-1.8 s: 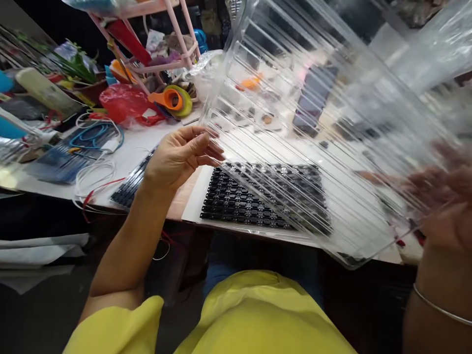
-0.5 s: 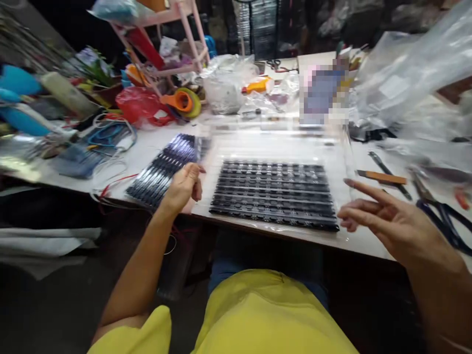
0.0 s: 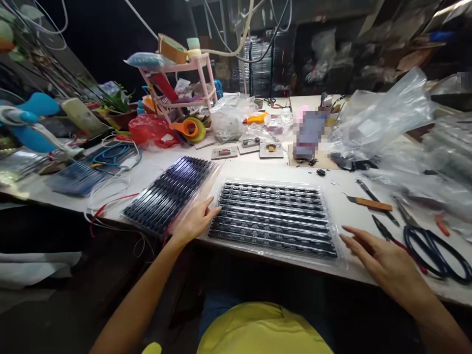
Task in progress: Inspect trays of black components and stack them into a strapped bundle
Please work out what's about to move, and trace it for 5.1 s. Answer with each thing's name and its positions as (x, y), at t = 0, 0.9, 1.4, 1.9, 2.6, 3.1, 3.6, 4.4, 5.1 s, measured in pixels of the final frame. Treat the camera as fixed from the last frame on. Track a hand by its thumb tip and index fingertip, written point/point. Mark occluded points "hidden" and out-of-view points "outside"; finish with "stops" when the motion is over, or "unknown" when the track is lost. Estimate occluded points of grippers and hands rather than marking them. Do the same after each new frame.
clear ribbed plastic lid: (271, 216) (270, 214) (270, 214) (270, 214) (282, 257) (259, 184) (259, 220) (268, 220) (305, 255)
tray of black components: (271, 217) (271, 217) (271, 217) (271, 217) (282, 259) (264, 186) (260, 222) (268, 221) (310, 257)
left hand: (219, 206)/(215, 197) (248, 210)/(241, 191) (250, 213)/(243, 192) (257, 213)/(254, 192) (206, 253)/(222, 241) unknown
right hand: (343, 238)/(340, 229) (279, 224)/(276, 198) (286, 233)/(285, 207) (282, 210)/(284, 187) (366, 287)/(346, 262) (350, 187)/(347, 187) (311, 206)/(318, 207) (292, 224)/(288, 204) (382, 311)/(405, 290)

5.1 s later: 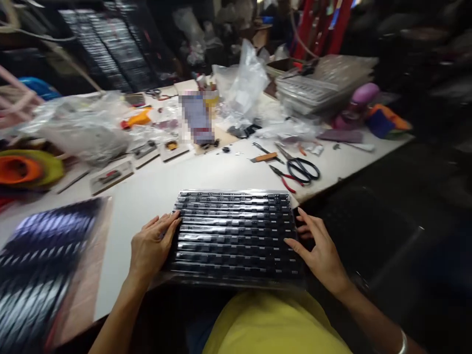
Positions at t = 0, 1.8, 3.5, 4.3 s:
clear ribbed plastic lid: (235, 236) (370, 231) hidden hidden
tray of black components: (235, 237) (370, 232) hidden hidden
tray of black components: (41, 270) (41, 270) (29, 296) outside
left hand: (178, 222)/(180, 214) (350, 247)/(346, 259) outside outside
right hand: (290, 237)/(296, 211) (388, 194)/(392, 200) (227, 258)/(203, 256) (9, 319)/(24, 288)

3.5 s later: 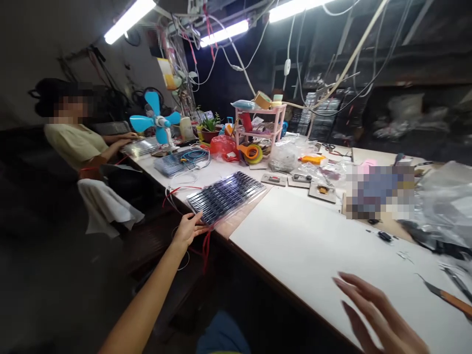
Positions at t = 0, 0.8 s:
tray of black components: (225, 197) (196, 221)
left hand: (204, 211)/(199, 213) (165, 246)/(165, 237)
right hand: (353, 325)/(350, 294) (228, 201)/(232, 194)

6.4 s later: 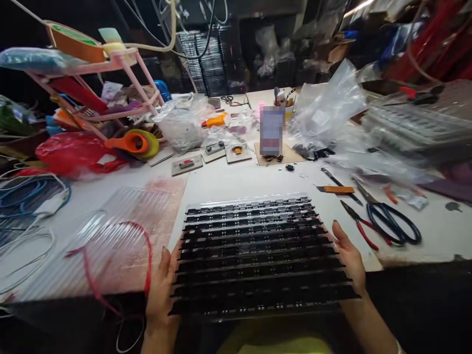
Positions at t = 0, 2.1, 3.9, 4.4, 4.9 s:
tray of black components: (254, 258) (249, 246) (247, 237) (260, 228) (259, 233)
right hand: (330, 220)/(305, 218) (312, 216)/(294, 218) (309, 218)/(299, 213) (329, 223)/(312, 215) (318, 229)/(306, 217)

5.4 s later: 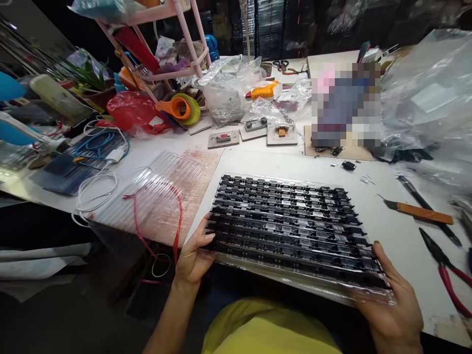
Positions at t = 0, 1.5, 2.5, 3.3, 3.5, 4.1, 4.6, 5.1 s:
tray of black components: (288, 226) (284, 221) (284, 215) (281, 211) (282, 211) (289, 217) (285, 216) (279, 211)
left hand: (214, 236)/(214, 207) (215, 228)/(216, 207) (217, 228)/(216, 204) (216, 223)/(215, 202) (218, 226)/(216, 203) (217, 229)/(217, 208) (201, 223)/(211, 215) (201, 224)/(209, 213)
right hand: (366, 247)/(363, 232) (368, 244)/(354, 228) (373, 249)/(364, 228) (378, 241)/(359, 224) (379, 241)/(359, 226) (376, 246)/(363, 229) (379, 253)/(368, 235) (372, 246)/(358, 231)

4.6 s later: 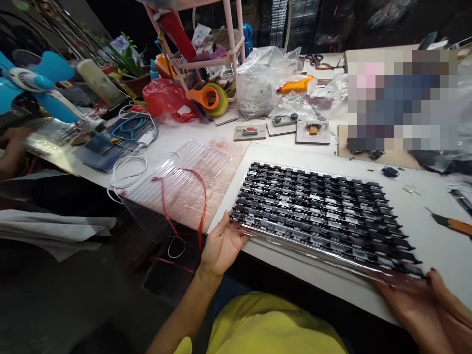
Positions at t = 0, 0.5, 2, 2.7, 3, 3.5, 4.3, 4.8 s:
tray of black components: (319, 214) (310, 209) (311, 204) (321, 210) (320, 207) (314, 204) (308, 201) (294, 217)
left hand: (229, 210)/(240, 204) (229, 211)/(238, 202) (227, 214)/(241, 206) (231, 214)/(239, 219) (228, 210)/(238, 212) (228, 209)/(240, 209) (226, 209)/(238, 201) (244, 229)/(241, 211)
right hand: (427, 269)/(412, 247) (421, 259)/(403, 241) (445, 270)/(414, 258) (434, 267)/(419, 269) (437, 269)/(405, 268) (471, 283)/(412, 269) outside/(420, 284) (363, 311)/(341, 317)

